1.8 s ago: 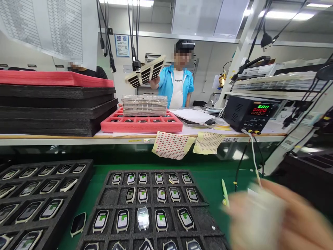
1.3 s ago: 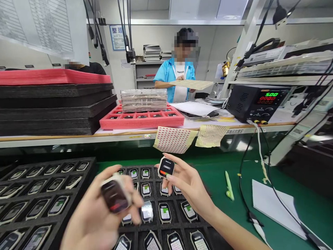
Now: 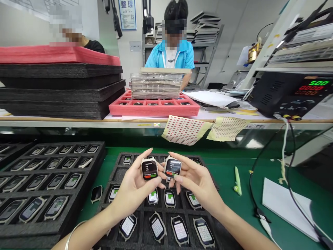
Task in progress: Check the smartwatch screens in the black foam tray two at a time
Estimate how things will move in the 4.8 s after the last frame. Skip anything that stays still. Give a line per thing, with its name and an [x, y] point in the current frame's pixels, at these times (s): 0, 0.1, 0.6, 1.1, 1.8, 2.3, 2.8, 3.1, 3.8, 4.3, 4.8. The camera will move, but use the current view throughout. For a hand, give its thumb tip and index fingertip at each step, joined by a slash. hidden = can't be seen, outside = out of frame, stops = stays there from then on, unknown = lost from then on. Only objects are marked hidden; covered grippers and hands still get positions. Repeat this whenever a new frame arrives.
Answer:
square smartwatch with pale case: [149, 169] [150, 170] [147, 171] [149, 170] outside [203, 204] [203, 204] [203, 204] [203, 204] [203, 204] hidden
square smartwatch with pale case: [173, 167] [174, 169] [172, 172] [176, 172] [211, 206] [195, 180] [195, 180] [195, 180] hidden hidden hidden
square smartwatch with pale case: [180, 230] [180, 230] [180, 230] [180, 230] [180, 230] [175, 214] [171, 202] [164, 193] [137, 159] [146, 163] [148, 169]
square smartwatch with pale case: [203, 232] [203, 232] [203, 232] [203, 232] [203, 232] [203, 232] [203, 232] [184, 200] [170, 159] [168, 160] [168, 166]
left hand: [161, 176]/[153, 148] [160, 175]/[154, 149] [156, 168]/[156, 154] [161, 176]/[153, 149] outside [217, 229]/[213, 214] [167, 207]/[167, 198] [169, 208]/[168, 195] [149, 172]/[146, 151] [149, 173]/[153, 152] [155, 167]/[159, 162]
right hand: [174, 173]/[169, 152] [177, 169]/[170, 154] [176, 178]/[169, 157] [176, 185]/[173, 156] [217, 213]/[209, 191] outside [185, 248]/[185, 248] [188, 204]/[179, 196] [170, 166]/[167, 146] [170, 162]/[165, 148] [173, 162]/[164, 153]

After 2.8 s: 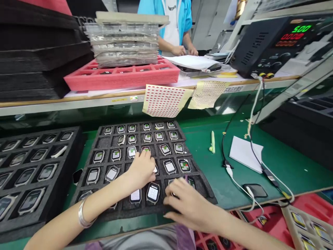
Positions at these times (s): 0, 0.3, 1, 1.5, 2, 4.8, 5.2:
square smartwatch with pale case: [155, 169] [147, 163] [107, 135] [121, 139] [122, 144] hidden [111, 147]
square smartwatch with pale case: [170, 167] [169, 165] [149, 129] [147, 132] [146, 138] [141, 138] [148, 142]
left hand: [153, 173]/[152, 166] [156, 174]/[154, 163] [121, 147]/[118, 125] [125, 148]/[129, 126] [130, 140]/[136, 134] unknown
right hand: [167, 200]/[168, 200] [172, 167]/[164, 162] [145, 137]/[143, 116] [148, 133]/[142, 119] [149, 132]/[140, 124] [141, 146]/[138, 124] [144, 139]/[140, 131]

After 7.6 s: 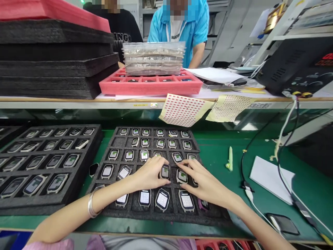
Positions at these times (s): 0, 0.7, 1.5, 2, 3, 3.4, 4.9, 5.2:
square smartwatch with pale case: [124, 172] [122, 171] [120, 153] [127, 139] [129, 145] [130, 147] hidden hidden
square smartwatch with pale case: [146, 173] [146, 173] [144, 172] [152, 152] [163, 149] [166, 151] hidden hidden
left hand: [169, 182]/[170, 165] [122, 175]/[122, 170] [133, 158]/[127, 147] [138, 141]/[138, 132] [134, 145]/[139, 136] [134, 150]/[140, 135] unknown
right hand: [182, 182]/[175, 166] [165, 174]/[156, 168] [149, 177]/[142, 169] [150, 161]/[150, 144] [161, 143]/[159, 140] [168, 147]/[163, 136] unknown

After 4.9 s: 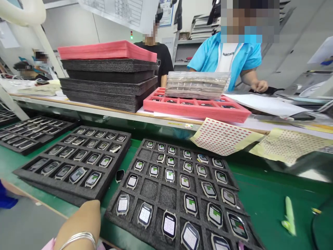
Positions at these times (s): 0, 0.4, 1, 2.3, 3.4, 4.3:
square smartwatch with pale case: hidden hidden [149, 171] [173, 168] [170, 168] [161, 171]
square smartwatch with pale case: hidden hidden [207, 174] [208, 180] [207, 181] [186, 184]

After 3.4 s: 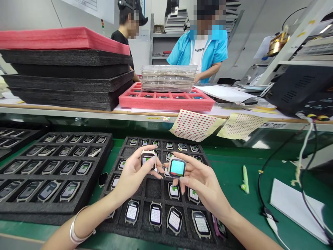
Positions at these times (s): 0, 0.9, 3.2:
square smartwatch with pale case: [148, 161] [140, 165] [111, 195]
square smartwatch with pale case: [177, 167] [162, 174] [131, 196]
square smartwatch with pale case: [116, 182] hidden [162, 156]
square smartwatch with pale case: [110, 214] [110, 214] [116, 154]
left hand: [155, 157]/[156, 147] [151, 175]/[144, 147] [139, 157]/[135, 143]
right hand: [178, 175]/[174, 152] [163, 183]/[157, 159] [155, 163]/[159, 145]

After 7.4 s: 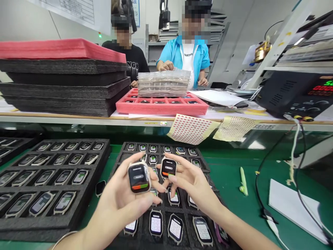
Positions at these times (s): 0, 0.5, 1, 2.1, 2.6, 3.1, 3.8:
square smartwatch with pale case: [169, 168] [172, 168] [172, 165] [167, 173] [123, 181] [115, 191] [115, 191]
square smartwatch with pale case: [139, 178] [150, 171] [147, 166] [143, 169] [108, 192] [100, 212] hidden
left hand: [149, 191]/[140, 152] [154, 172]/[156, 154] [157, 171]/[152, 148] [154, 176]/[147, 147] [115, 201]/[111, 166] [103, 221]/[108, 202] [127, 228]/[132, 219]
right hand: [168, 173]/[164, 152] [168, 166]/[165, 156] [170, 172]/[167, 152] [165, 187]/[160, 157] [121, 192]/[116, 180] [133, 201]/[132, 196] [151, 248]/[147, 228]

